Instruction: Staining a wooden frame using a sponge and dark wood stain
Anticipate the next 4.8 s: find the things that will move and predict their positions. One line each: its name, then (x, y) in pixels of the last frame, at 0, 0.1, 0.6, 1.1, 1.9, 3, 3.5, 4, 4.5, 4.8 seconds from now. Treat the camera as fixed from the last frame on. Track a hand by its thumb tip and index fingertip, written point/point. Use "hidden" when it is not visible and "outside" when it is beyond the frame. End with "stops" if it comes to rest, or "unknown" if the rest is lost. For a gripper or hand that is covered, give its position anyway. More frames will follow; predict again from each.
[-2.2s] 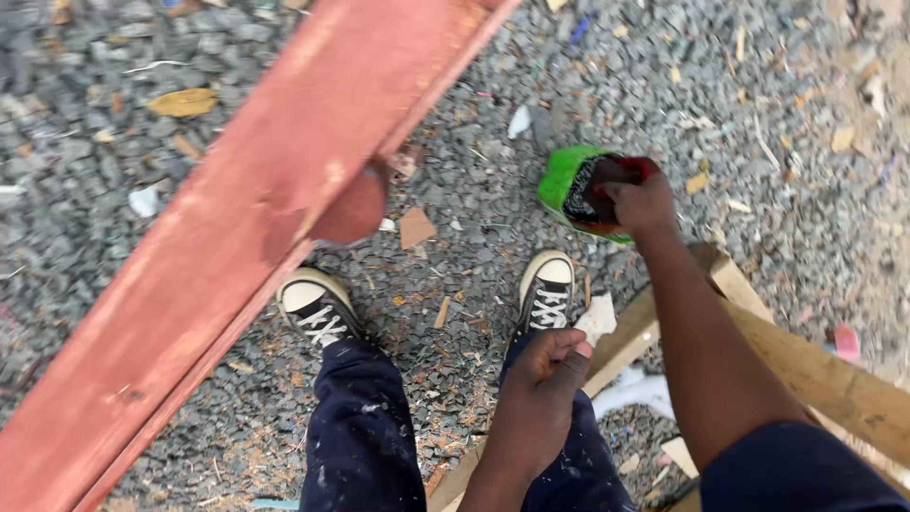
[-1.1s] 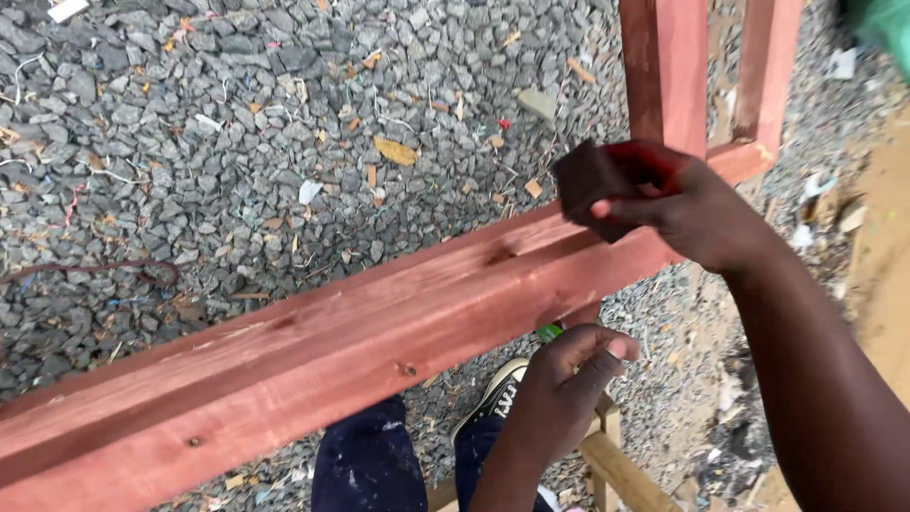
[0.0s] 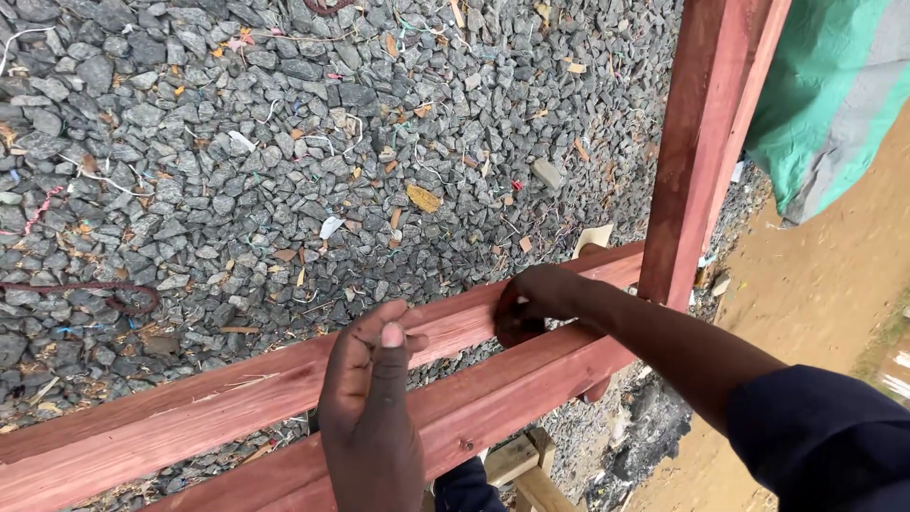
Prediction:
dark stain-soaked sponge: (512, 316) (520, 307) (528, 301) (544, 314) (440, 504) (379, 473) (389, 456) (394, 440) (541, 404) (540, 352)
left hand: (388, 332)/(399, 304) (388, 334)/(399, 305) (568, 407)/(585, 399) (460, 498)/(471, 479) (355, 455)/(312, 446) (315, 436)/(309, 451) (310, 438)/(305, 455) (287, 462)/(297, 456) (459, 498)/(467, 505) outside
right hand: (520, 314)/(503, 322) (536, 307)/(520, 312) (533, 300)/(523, 303) (576, 322)/(561, 325) outside/(454, 469) (380, 471)/(380, 455) (389, 454)/(390, 440) (405, 432)/(402, 423) (551, 414)/(546, 409) (545, 356)/(542, 344)

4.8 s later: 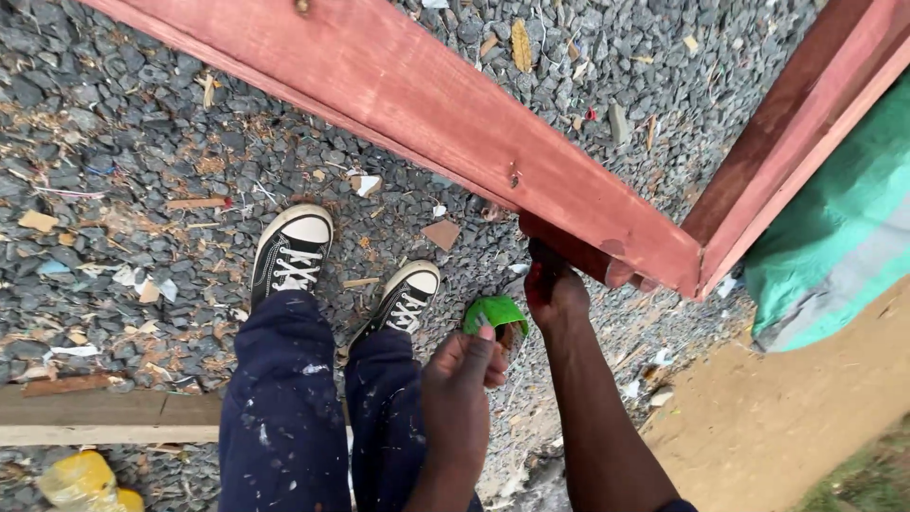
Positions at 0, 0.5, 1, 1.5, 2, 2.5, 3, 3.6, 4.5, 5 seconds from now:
dark stain-soaked sponge: (545, 256) (511, 198) (520, 199) (530, 201) (539, 203) (547, 174) (538, 202) (534, 207) (528, 215) (644, 319)
left hand: (484, 328)/(495, 352) (429, 304)/(448, 317) (364, 288)/(390, 298) (359, 279)/(379, 292) (351, 271)/(378, 282) (330, 268)/(353, 275) (338, 265)/(360, 270) (333, 264)/(355, 268) (415, 279)/(433, 284) (444, 350)/(451, 359)
right hand: (548, 261)/(551, 249) (517, 236)/(513, 220) (574, 196)/(554, 207) (540, 216)/(538, 207) (529, 237)/(533, 225) (524, 219)/(538, 193) (526, 230)/(533, 210) (531, 213)/(542, 197) (511, 250)/(517, 238) (643, 331)/(654, 314)

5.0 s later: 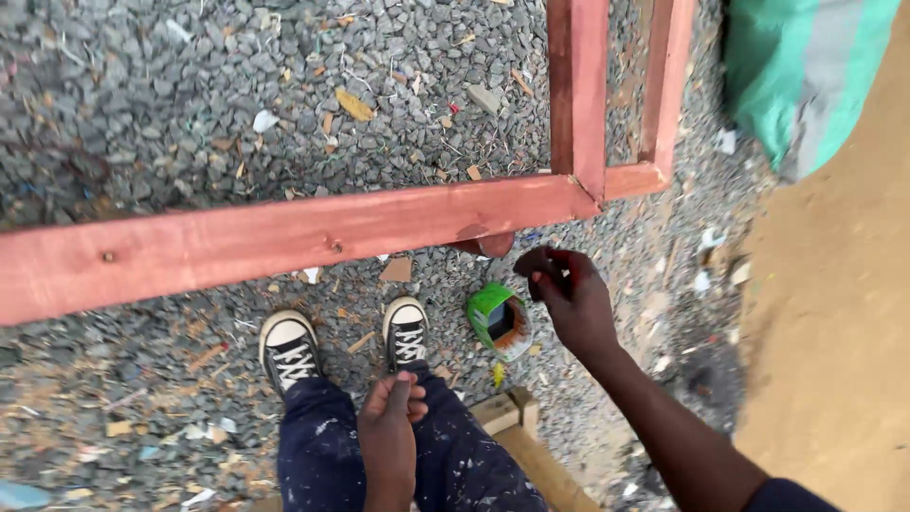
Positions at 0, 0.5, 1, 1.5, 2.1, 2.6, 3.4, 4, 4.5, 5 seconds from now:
dark stain-soaked sponge: (535, 266) (504, 253) (516, 254) (500, 251) (486, 260) (503, 281) (554, 369) (527, 336) (487, 326) (506, 326)
left hand: (400, 375)/(412, 377) (431, 396)/(440, 407) (416, 407)/(425, 418) (397, 407)/(408, 422) (384, 407)/(392, 416) (394, 401)/(400, 417) (577, 434)/(575, 437) (532, 422)/(529, 425) (497, 398)/(497, 407) (501, 395)/(501, 403)
right hand: (535, 277)/(544, 255) (505, 272)/(514, 254) (517, 270)/(514, 248) (494, 271)/(513, 255) (481, 281)/(494, 262) (511, 276)/(517, 278) (558, 378)/(558, 369) (525, 360)/(525, 349) (483, 335)/(489, 336) (502, 332)/(505, 338)

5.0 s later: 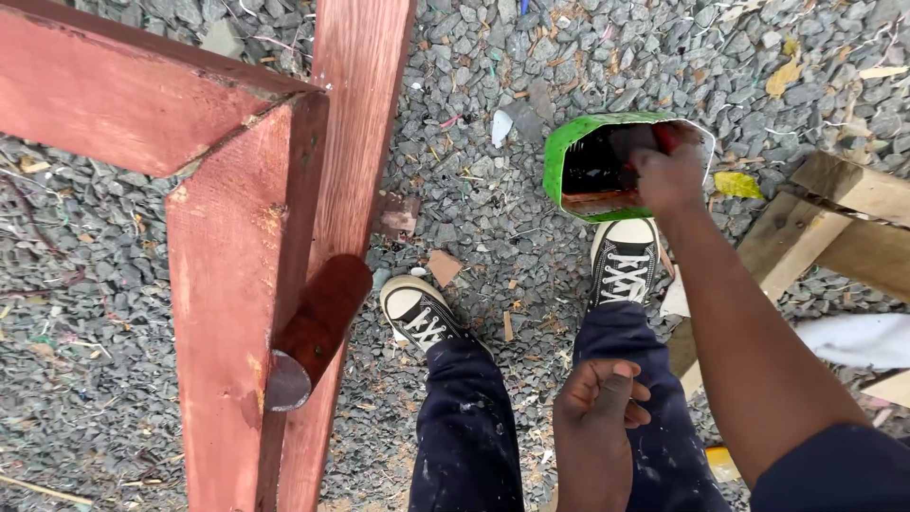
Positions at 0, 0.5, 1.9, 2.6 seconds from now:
dark stain-soaked sponge: (633, 144) (646, 172) (640, 157) (633, 168)
left hand: (622, 367)/(638, 372) (632, 363)/(651, 370) (617, 361)/(639, 370) (580, 370)/(599, 377)
right hand: (635, 159)/(648, 162) (639, 147)/(640, 147) (663, 144)/(675, 142) (624, 161)/(633, 143)

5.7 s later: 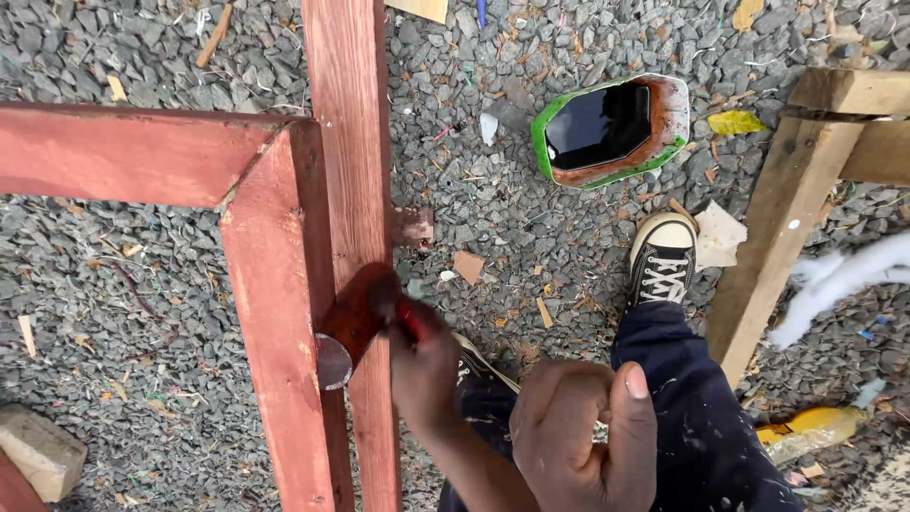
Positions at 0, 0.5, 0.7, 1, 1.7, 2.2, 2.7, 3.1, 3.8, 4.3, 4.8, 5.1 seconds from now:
dark stain-soaked sponge: (385, 299) (388, 336) (396, 326) (378, 364) (345, 223) (322, 297) (330, 289) (324, 233) (336, 315) (348, 199) (314, 148) (326, 293)
left hand: (631, 366)/(627, 408) (664, 357)/(654, 399) (658, 353)/(651, 399) (647, 347)/(638, 396) (480, 400)/(498, 413) (269, 279)/(274, 293) (280, 269)/(276, 271) (296, 264)/(289, 272) (300, 270)/(296, 278) (293, 264)/(292, 278) (284, 264)/(284, 281) (291, 267)/(289, 284)
right hand: (392, 322)/(381, 303) (376, 351)/(385, 343) (397, 342)/(395, 328) (382, 365)/(379, 350) (349, 262)/(355, 245) (325, 297)/(326, 264) (323, 313)/(338, 289) (327, 246)/(335, 225) (369, 306)/(346, 305) (357, 215)/(367, 160) (317, 146)/(328, 139) (319, 315)/(327, 304)

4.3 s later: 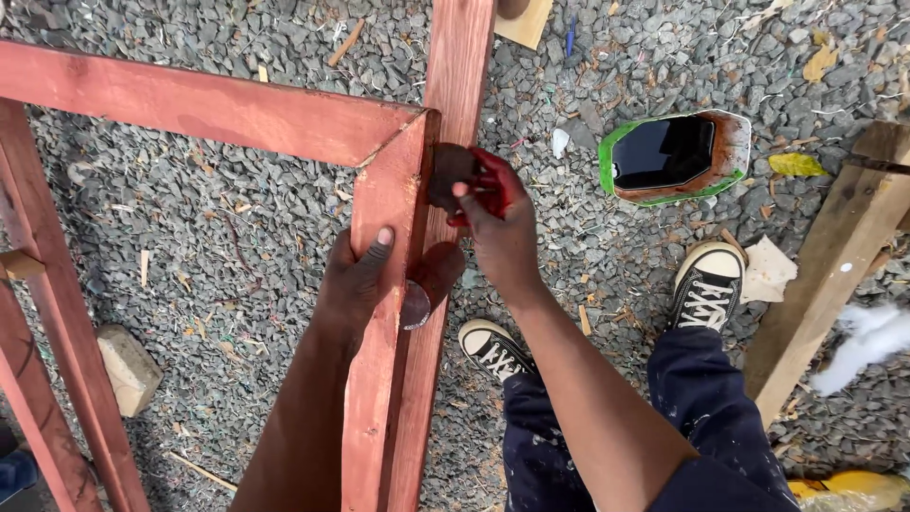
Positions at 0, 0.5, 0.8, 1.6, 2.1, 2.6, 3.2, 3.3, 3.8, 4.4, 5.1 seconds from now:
dark stain-soaked sponge: (451, 176) (433, 136) (419, 247) (398, 181) (452, 179) (421, 238) (437, 141) (437, 157) (436, 163) (438, 162) (443, 237)
left hand: (408, 216)/(398, 230) (400, 215)/(390, 232) (402, 220)/(389, 238) (359, 222)/(363, 230) (359, 219)/(373, 236) (369, 220)/(378, 237) (408, 218)/(396, 228) (411, 215)/(400, 226) (403, 219)/(391, 229) (392, 228)/(380, 234) (397, 225)/(383, 229)
right hand: (456, 189)/(469, 149) (435, 134)/(444, 131) (412, 262)/(418, 256) (393, 209)/(392, 187) (478, 186)/(479, 159) (420, 262)/(425, 244) (437, 133)/(444, 136) (432, 152)/(440, 154) (433, 167)/(444, 138) (444, 169)/(447, 143) (434, 240)/(435, 231)

